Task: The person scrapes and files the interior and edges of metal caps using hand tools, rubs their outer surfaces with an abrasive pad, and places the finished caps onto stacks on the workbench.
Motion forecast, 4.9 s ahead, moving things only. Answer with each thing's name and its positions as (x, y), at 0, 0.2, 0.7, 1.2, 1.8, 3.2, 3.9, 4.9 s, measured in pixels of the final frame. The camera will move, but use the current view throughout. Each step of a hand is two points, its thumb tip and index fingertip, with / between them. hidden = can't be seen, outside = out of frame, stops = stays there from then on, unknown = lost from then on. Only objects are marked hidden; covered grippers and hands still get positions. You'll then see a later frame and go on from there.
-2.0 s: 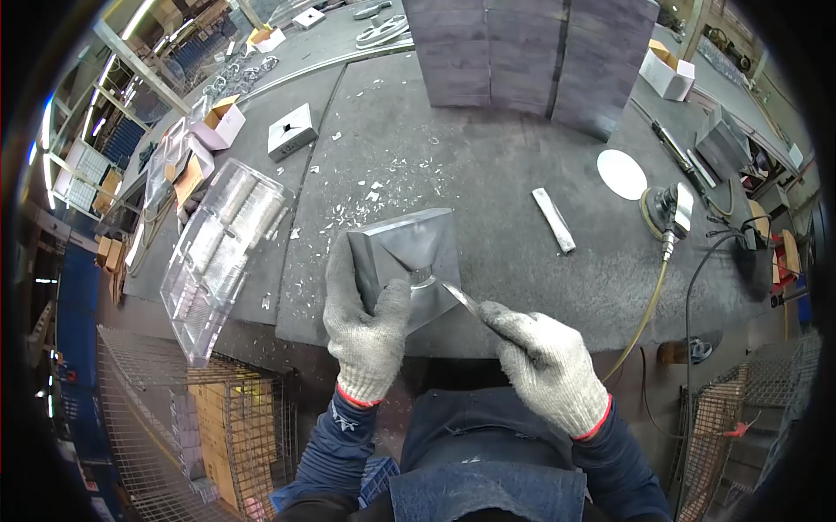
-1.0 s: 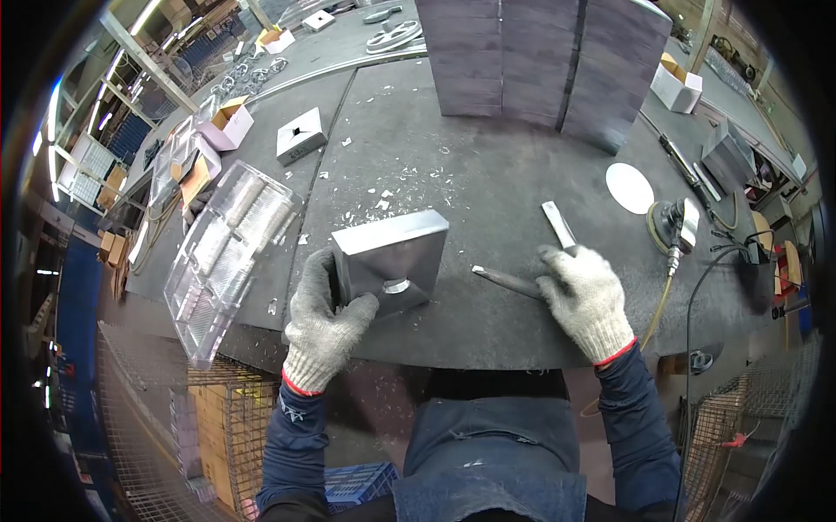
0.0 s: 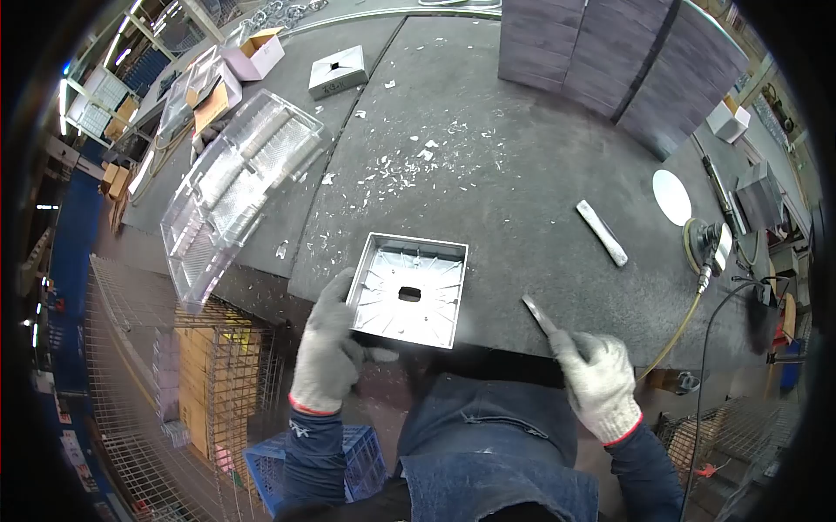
square metal cap with center hole: (409, 291) (438, 302) (457, 316) (455, 316) (456, 315) (452, 313) (453, 311) (446, 300)
flat steel scraper: (551, 331) (583, 322) (593, 279) (515, 305) (521, 299) (492, 317) (498, 308) (483, 276)
left hand: (348, 300)/(362, 274) (379, 292)/(402, 275) (413, 278)/(429, 262) (412, 272)/(430, 266) (412, 273)/(430, 266) (408, 269)/(428, 264) (409, 259)/(424, 259) (401, 301)/(409, 264)
right hand: (569, 367)/(558, 335) (609, 343)/(613, 313) (565, 284)/(557, 268) (497, 308)/(495, 286) (503, 297)/(500, 278) (479, 319)/(474, 296) (493, 298)/(486, 288) (464, 270)/(464, 256)

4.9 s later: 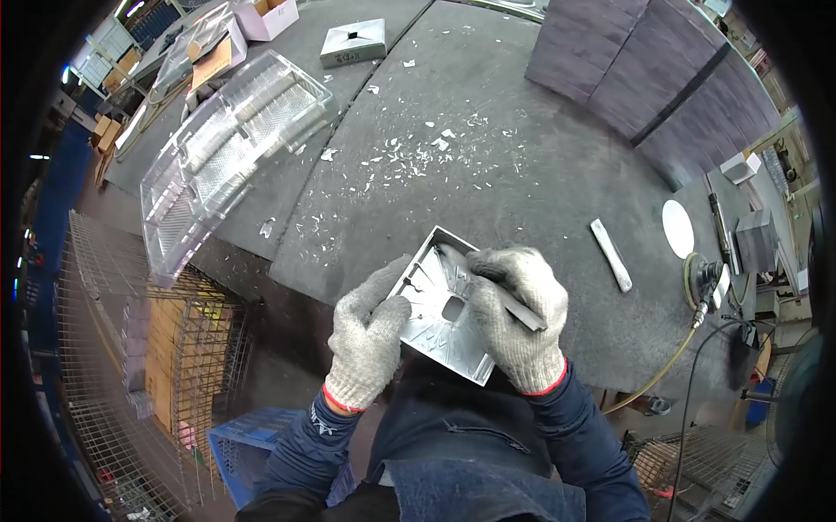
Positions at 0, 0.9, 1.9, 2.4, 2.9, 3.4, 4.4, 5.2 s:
square metal cap with center hole: (449, 308) (448, 308) (430, 302) (448, 311) (448, 311) (447, 311) (444, 313) (455, 291)
flat steel scraper: (492, 287) (486, 304) (519, 309) (492, 285) (497, 293) (503, 292) (497, 302) (529, 297)
left hand: (400, 305)/(412, 263) (404, 304)/(413, 267) (375, 280)/(390, 255) (402, 288)/(412, 266) (401, 288)/(412, 265) (400, 287)/(412, 265) (408, 283)/(411, 260) (418, 295)/(414, 240)
right hand: (479, 281)/(482, 266) (473, 296)/(465, 272) (500, 292)/(492, 272) (476, 278)/(474, 259) (477, 282)/(476, 270) (489, 278)/(484, 267) (486, 288)/(479, 281) (498, 278)/(497, 274)

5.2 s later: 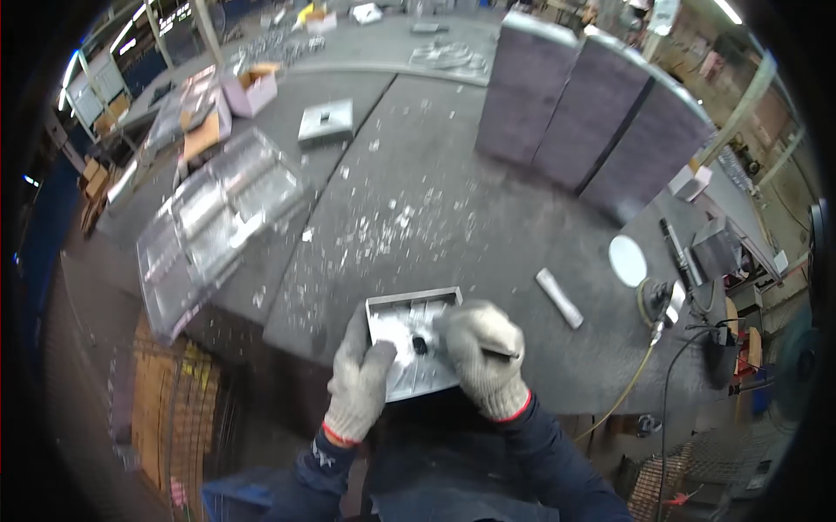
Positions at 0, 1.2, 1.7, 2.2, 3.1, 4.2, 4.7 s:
square metal cap with center hole: (418, 343) (420, 343) (420, 345) (421, 345) (423, 346) (424, 348) (427, 361)
flat steel scraper: (475, 342) (456, 341) (453, 342) (463, 343) (466, 340) (458, 351) (460, 337)
right hand: (449, 330)/(447, 326) (441, 339)/(437, 329) (421, 333)/(425, 321) (440, 325)/(439, 324) (442, 329)/(440, 323) (438, 338)/(431, 326) (432, 323)/(429, 314)

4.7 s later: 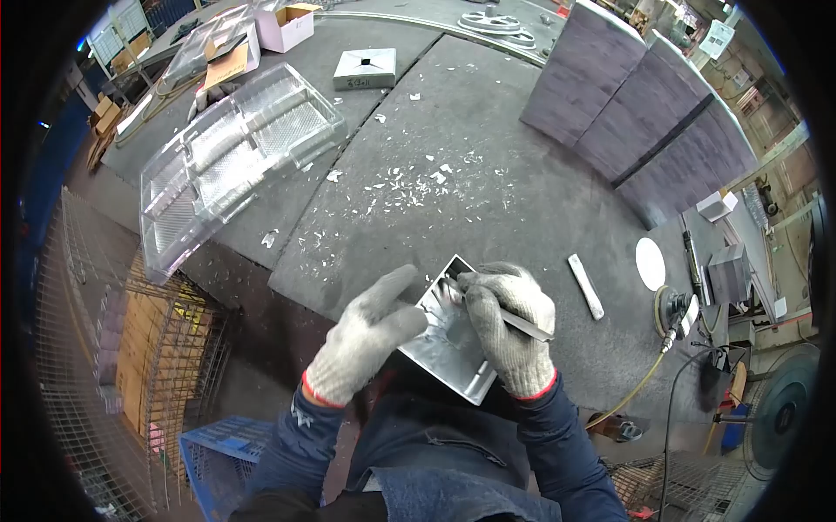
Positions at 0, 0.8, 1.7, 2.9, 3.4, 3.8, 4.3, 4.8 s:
flat steel scraper: (499, 311) (505, 299) (499, 310) (501, 307) (518, 328) (502, 334) (522, 363) (549, 359)
left hand: (413, 314)/(410, 278) (411, 304)/(416, 286) (415, 298)/(420, 286) (412, 293)/(422, 290) (388, 276)/(414, 286) (400, 286)/(416, 283) (406, 280)/(417, 288) (413, 287)/(416, 285)
right hand: (472, 291)/(469, 280) (479, 281)/(473, 276) (468, 289)/(464, 282) (483, 281)/(479, 280) (483, 312)/(483, 300) (446, 338)/(447, 328) (493, 372)/(480, 355) (520, 355)/(519, 340)

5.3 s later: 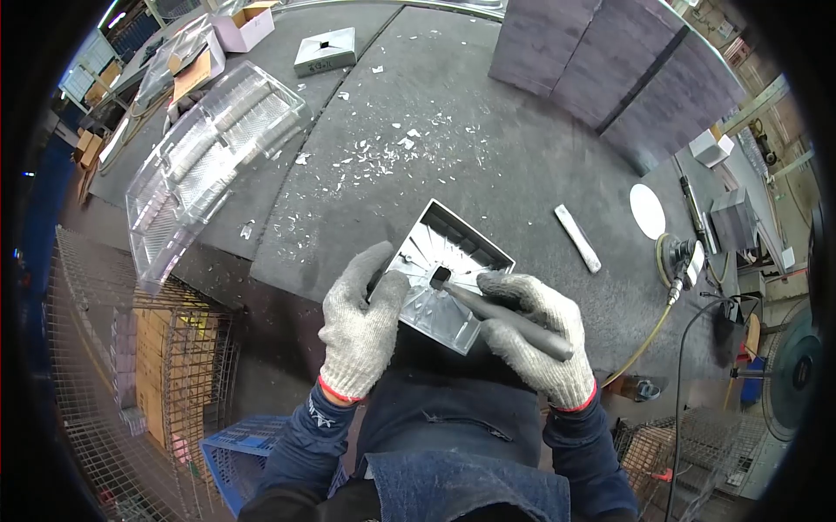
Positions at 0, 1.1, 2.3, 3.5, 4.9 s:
square metal cap with center hole: (444, 275) (464, 259) (471, 259) (473, 267) (424, 231)
flat steel scraper: (503, 318) (503, 304) (506, 281) (500, 282) hidden
left hand: (402, 275)/(387, 247) (436, 266)/(415, 227) (419, 272)/(426, 230) (437, 268)/(433, 230) (353, 220)/(379, 209)
right hand: (480, 333)/(484, 290) (472, 311)/(467, 280) (467, 278)/(477, 255) (463, 276)/(470, 256) (578, 254)/(581, 223)

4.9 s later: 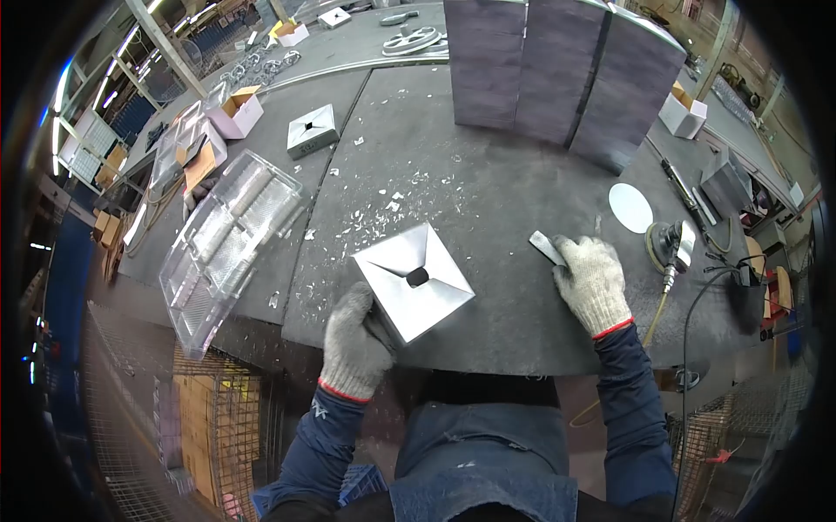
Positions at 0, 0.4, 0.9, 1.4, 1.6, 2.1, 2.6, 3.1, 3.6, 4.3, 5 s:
square metal cap with center hole: (414, 281) (408, 287) (409, 285) (413, 295) (421, 300) (424, 298) (424, 297) (423, 297) (422, 301) (420, 295) (436, 346)
folded whitish abrasive strip: (555, 256) (543, 293) (524, 302) (498, 314) (469, 312) (461, 316) (460, 306) (459, 301) (453, 318) (456, 310) (503, 290)
left hand: (354, 281)/(375, 269) (380, 300)/(384, 284) (424, 328)/(391, 300) (396, 314)/(391, 290) (426, 328)/(405, 294) (433, 327)/(406, 296) (440, 330)/(413, 299) (435, 329)/(413, 302) (410, 329)/(399, 302) (422, 328)/(405, 297) (413, 287)/(423, 287)
right hand: (561, 270)/(558, 240) (549, 309)/(541, 273) (522, 316)/(517, 276) (484, 337)/(489, 290) (460, 330)/(460, 289) (466, 355)/(459, 313) (465, 344)/(459, 298) (469, 329)/(457, 282) (469, 356)/(455, 329) (468, 351)/(446, 312) (502, 304)/(497, 260)

